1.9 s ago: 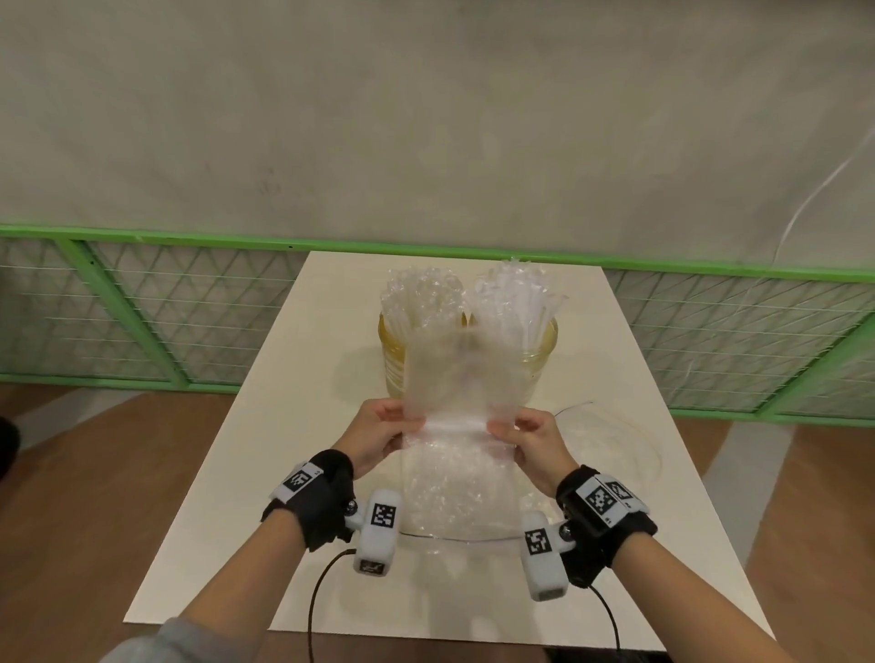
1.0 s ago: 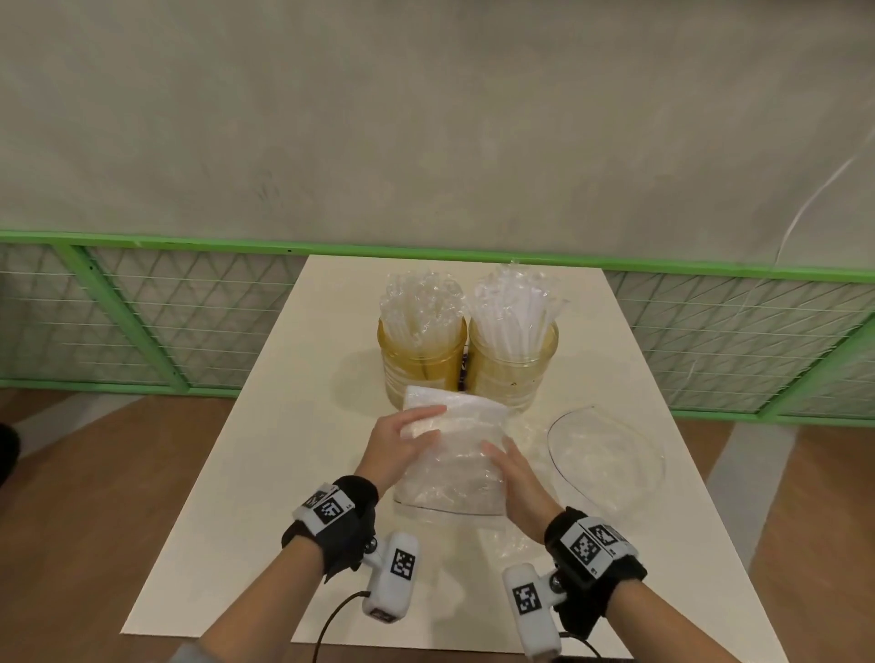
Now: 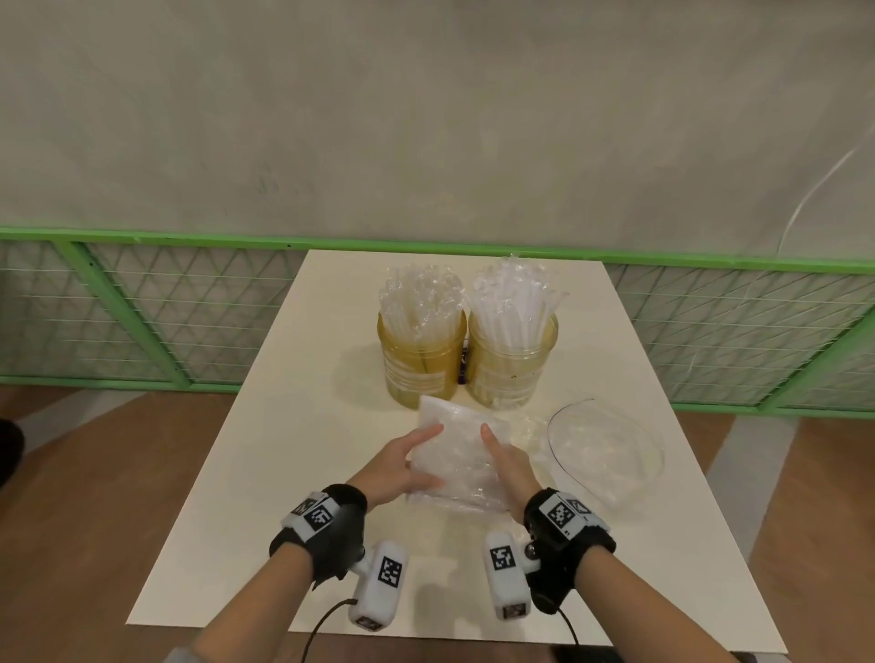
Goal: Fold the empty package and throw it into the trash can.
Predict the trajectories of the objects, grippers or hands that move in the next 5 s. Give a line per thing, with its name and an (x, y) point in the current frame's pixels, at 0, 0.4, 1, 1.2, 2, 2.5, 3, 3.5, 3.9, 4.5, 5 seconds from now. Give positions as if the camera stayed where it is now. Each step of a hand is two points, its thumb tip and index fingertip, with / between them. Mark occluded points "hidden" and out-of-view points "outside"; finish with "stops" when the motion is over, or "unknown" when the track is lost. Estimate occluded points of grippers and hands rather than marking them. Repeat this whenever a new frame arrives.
clear plastic zip bag: (459, 455) (458, 459) (468, 459) (405, 455) (378, 440) (378, 440) (378, 440) hidden hidden hidden hidden
clear plastic zip bag: (585, 458) (585, 458) (585, 458) (585, 458) (537, 435) (521, 461) (515, 391) (523, 383) (486, 405) (527, 423) (499, 454)
left hand: (445, 482)/(446, 425) (444, 489)/(441, 426) (451, 493)/(448, 431) (403, 474)/(400, 435) (493, 478)/(518, 439) (544, 470)/(541, 425) (454, 345)/(462, 341) (417, 328)/(426, 332) (368, 333)/(376, 333) (446, 383)/(473, 425) (451, 458)/(439, 379)
right hand: (475, 422)/(477, 441) (474, 419)/(482, 441) (500, 422)/(499, 433) (552, 450)/(561, 440) (564, 416)/(555, 428) (535, 395)/(532, 410) (552, 431)/(558, 435) (597, 368)/(616, 371) (536, 440)/(557, 453) (586, 404)/(590, 438) (585, 408)/(568, 447)

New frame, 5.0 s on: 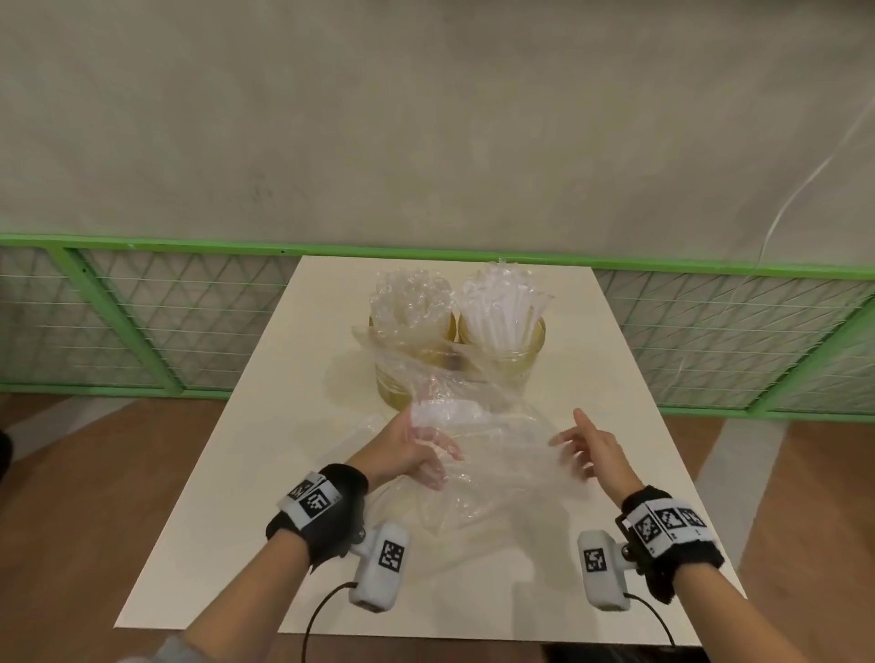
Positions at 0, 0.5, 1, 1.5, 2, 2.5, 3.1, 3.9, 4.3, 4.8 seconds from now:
clear plastic zip bag: (472, 440) (474, 432) (485, 440) (467, 427) (469, 435) (463, 451) (476, 430) (485, 441) (480, 451) (496, 438)
left hand: (438, 457)/(428, 380) (419, 456)/(424, 388) (422, 413)/(432, 397) (412, 429)/(429, 427) (424, 389)/(442, 392) (389, 369)/(402, 371) (421, 435)/(412, 441) (392, 394)/(404, 403) (381, 383)/(387, 396) (391, 357)/(397, 380)
right hand: (570, 407)/(554, 446) (539, 428)/(554, 413) (543, 417)/(533, 424) (514, 434)/(518, 401) (510, 427)/(512, 428) (507, 437)/(498, 460) (537, 427)/(534, 424) (548, 422)/(535, 422) (551, 417)/(555, 446) (580, 390)/(566, 401)

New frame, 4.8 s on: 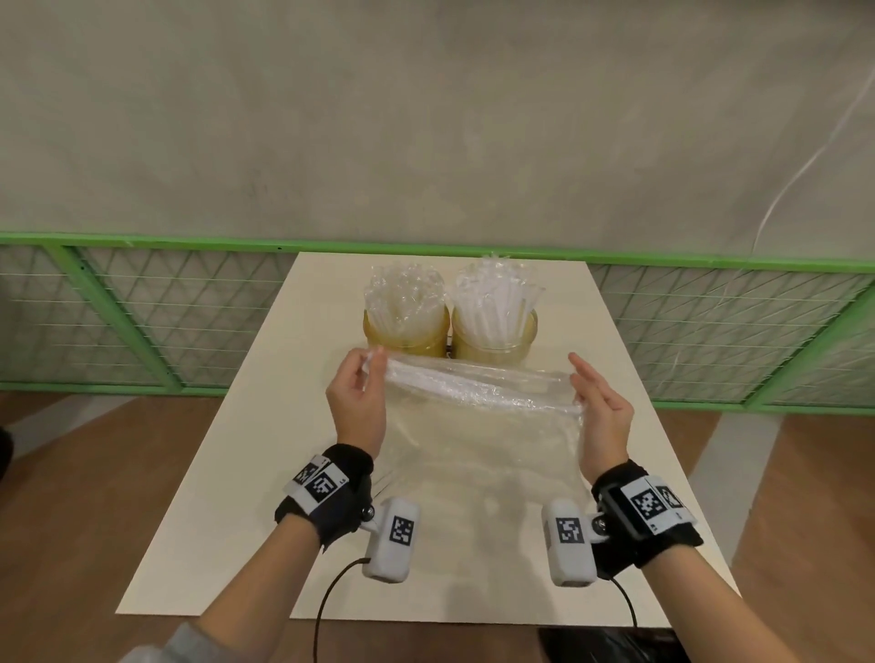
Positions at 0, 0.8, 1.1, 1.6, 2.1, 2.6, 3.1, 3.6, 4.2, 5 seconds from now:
clear plastic zip bag: (479, 417) (475, 404) (472, 406) (475, 415) (484, 423) (495, 397) (491, 406) (481, 437) (478, 426) (478, 406)
left hand: (383, 347)/(389, 370) (425, 389)/(393, 350) (418, 399)/(382, 353) (416, 402)/(377, 347) (482, 430)/(479, 403) (462, 382)/(466, 381) (455, 406)/(449, 374) (432, 411)/(440, 402) (460, 410)/(440, 351) (463, 407)/(465, 370)
right hand: (569, 379)/(556, 390) (542, 394)/(541, 395) (534, 402)/(559, 422) (546, 386)/(552, 400) (486, 387)/(504, 374) (490, 408)/(492, 395) (510, 406)/(505, 376) (512, 407)/(505, 393) (525, 406)/(514, 367) (500, 378)/(488, 383)

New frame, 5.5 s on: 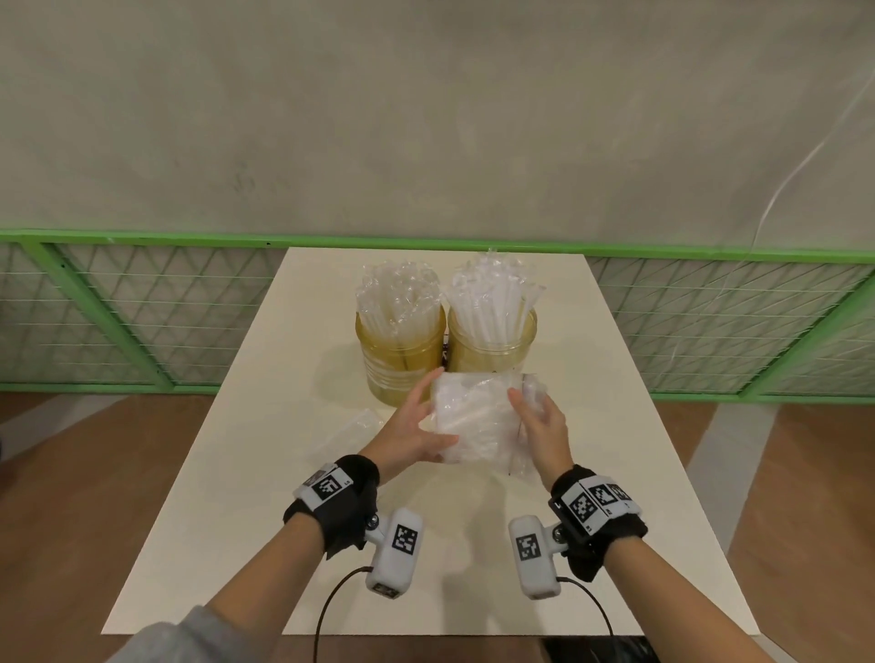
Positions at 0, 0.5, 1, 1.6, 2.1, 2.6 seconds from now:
clear plastic zip bag: (347, 437) (347, 437) (408, 517) (420, 484) (453, 442) (467, 443)
clear plastic zip bag: (485, 420) (492, 402) (398, 470) (431, 460) (465, 435) (477, 435)
left hand: (460, 434)/(450, 374) (414, 427)/(420, 399) (372, 478)/(364, 462) (411, 460)/(402, 445) (444, 438)/(448, 423) (456, 435)/(452, 412)
right hand: (511, 390)/(518, 395) (510, 415)/(515, 426) (429, 461)/(434, 466) (434, 446)/(478, 439) (476, 418)/(483, 420) (490, 437)/(504, 416)

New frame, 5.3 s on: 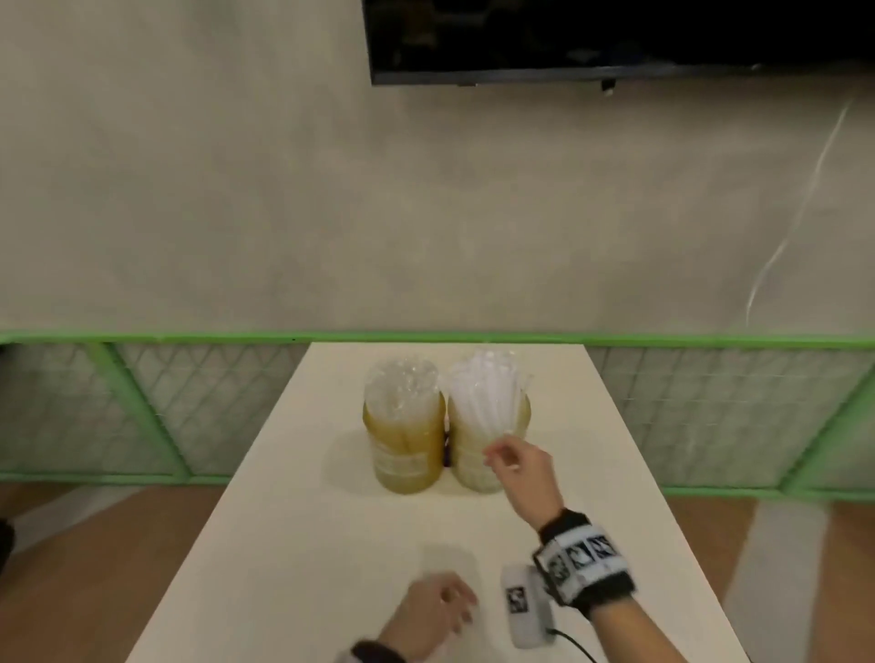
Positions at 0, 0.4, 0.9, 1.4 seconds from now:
amber jar of clear wrapped straws: (405, 431) (405, 425) (402, 422) (368, 379)
amber jar of white wrapped straws: (487, 424) (483, 419) (478, 414) (433, 364)

